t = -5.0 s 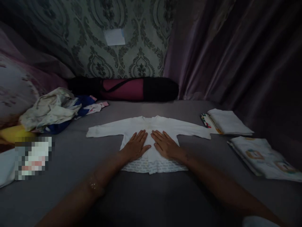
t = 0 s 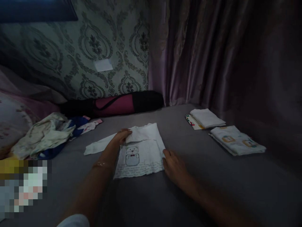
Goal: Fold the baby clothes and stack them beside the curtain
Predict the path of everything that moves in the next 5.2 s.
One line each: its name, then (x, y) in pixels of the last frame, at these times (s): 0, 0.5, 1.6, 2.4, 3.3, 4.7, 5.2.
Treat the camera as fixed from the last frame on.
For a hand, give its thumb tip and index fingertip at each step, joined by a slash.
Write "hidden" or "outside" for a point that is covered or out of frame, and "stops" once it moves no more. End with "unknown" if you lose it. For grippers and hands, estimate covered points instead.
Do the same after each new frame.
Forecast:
white long-sleeved baby shirt with bear print: (140, 151) (151, 148) (145, 149) stops
right hand: (168, 160)/(163, 155) (177, 159)/(177, 154) (152, 133)/(153, 134) (160, 129)/(159, 125) (156, 131)/(159, 125) (152, 133)/(155, 126) (151, 131)/(153, 124)

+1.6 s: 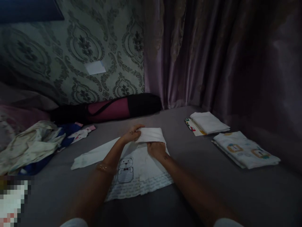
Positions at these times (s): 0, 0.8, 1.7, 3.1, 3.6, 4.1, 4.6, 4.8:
left hand: (141, 133)/(145, 127) (133, 140)/(131, 134) (129, 141)/(133, 139) (136, 144)/(134, 136) (136, 144)/(133, 136) (113, 137)/(115, 134) (79, 160)/(71, 167) (80, 158)/(74, 167)
right hand: (148, 141)/(150, 142) (157, 137)/(156, 131) (152, 139)/(156, 131) (148, 141)/(151, 133) (147, 139)/(150, 131) (130, 148)/(131, 141) (130, 148)/(132, 140) (128, 147)/(130, 139)

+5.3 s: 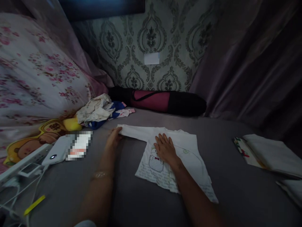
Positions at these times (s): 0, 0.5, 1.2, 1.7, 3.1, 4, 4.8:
left hand: (122, 127)/(121, 127) (132, 118)/(131, 115) (149, 127)/(149, 124) (156, 136)/(158, 129) (164, 137)/(161, 131) (167, 137)/(162, 131) (155, 133)/(155, 128)
right hand: (155, 144)/(156, 137) (165, 135)/(163, 131) (175, 135)/(175, 134) unknown

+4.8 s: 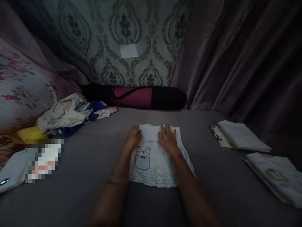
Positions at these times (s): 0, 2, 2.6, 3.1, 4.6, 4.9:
white long-sleeved baby shirt with bear print: (158, 154) (158, 154) (158, 155) (159, 157) (161, 148) (160, 147)
right hand: (159, 133)/(161, 126) (189, 148)/(186, 148) (191, 181)/(188, 166) (197, 179)/(186, 172) (188, 144)/(178, 141) (184, 138)/(182, 134)

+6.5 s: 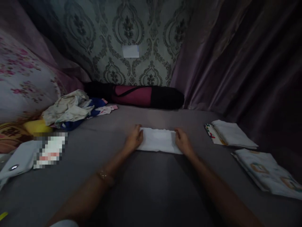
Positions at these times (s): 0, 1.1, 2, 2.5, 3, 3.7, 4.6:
left hand: (142, 131)/(143, 127) (150, 137)/(146, 130) (141, 135)/(138, 129) (135, 138)/(135, 132) (136, 139)/(136, 134) (134, 138)/(136, 134) (132, 138)/(136, 133)
right hand: (176, 133)/(173, 129) (166, 139)/(165, 132) (176, 137)/(176, 131) (186, 136)/(186, 131) (168, 139)/(170, 133) (158, 137)/(159, 130) (147, 138)/(150, 131)

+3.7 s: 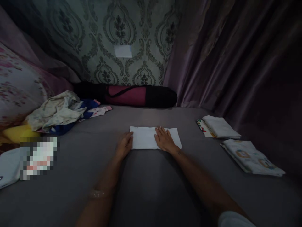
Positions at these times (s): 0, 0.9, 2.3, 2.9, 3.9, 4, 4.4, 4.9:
left hand: (132, 138)/(133, 133) (130, 137)/(133, 133) (124, 134)/(127, 129) (122, 134)/(125, 130) (146, 136)/(143, 130) (144, 137)/(141, 130) (135, 136)/(135, 131) (143, 132)/(145, 127)
right hand: (155, 135)/(156, 128) (145, 137)/(147, 130) (129, 136)/(131, 129) (126, 138)/(128, 131) (161, 136)/(161, 130) (164, 136)/(164, 130) (173, 135)/(179, 131) (174, 135)/(177, 137)

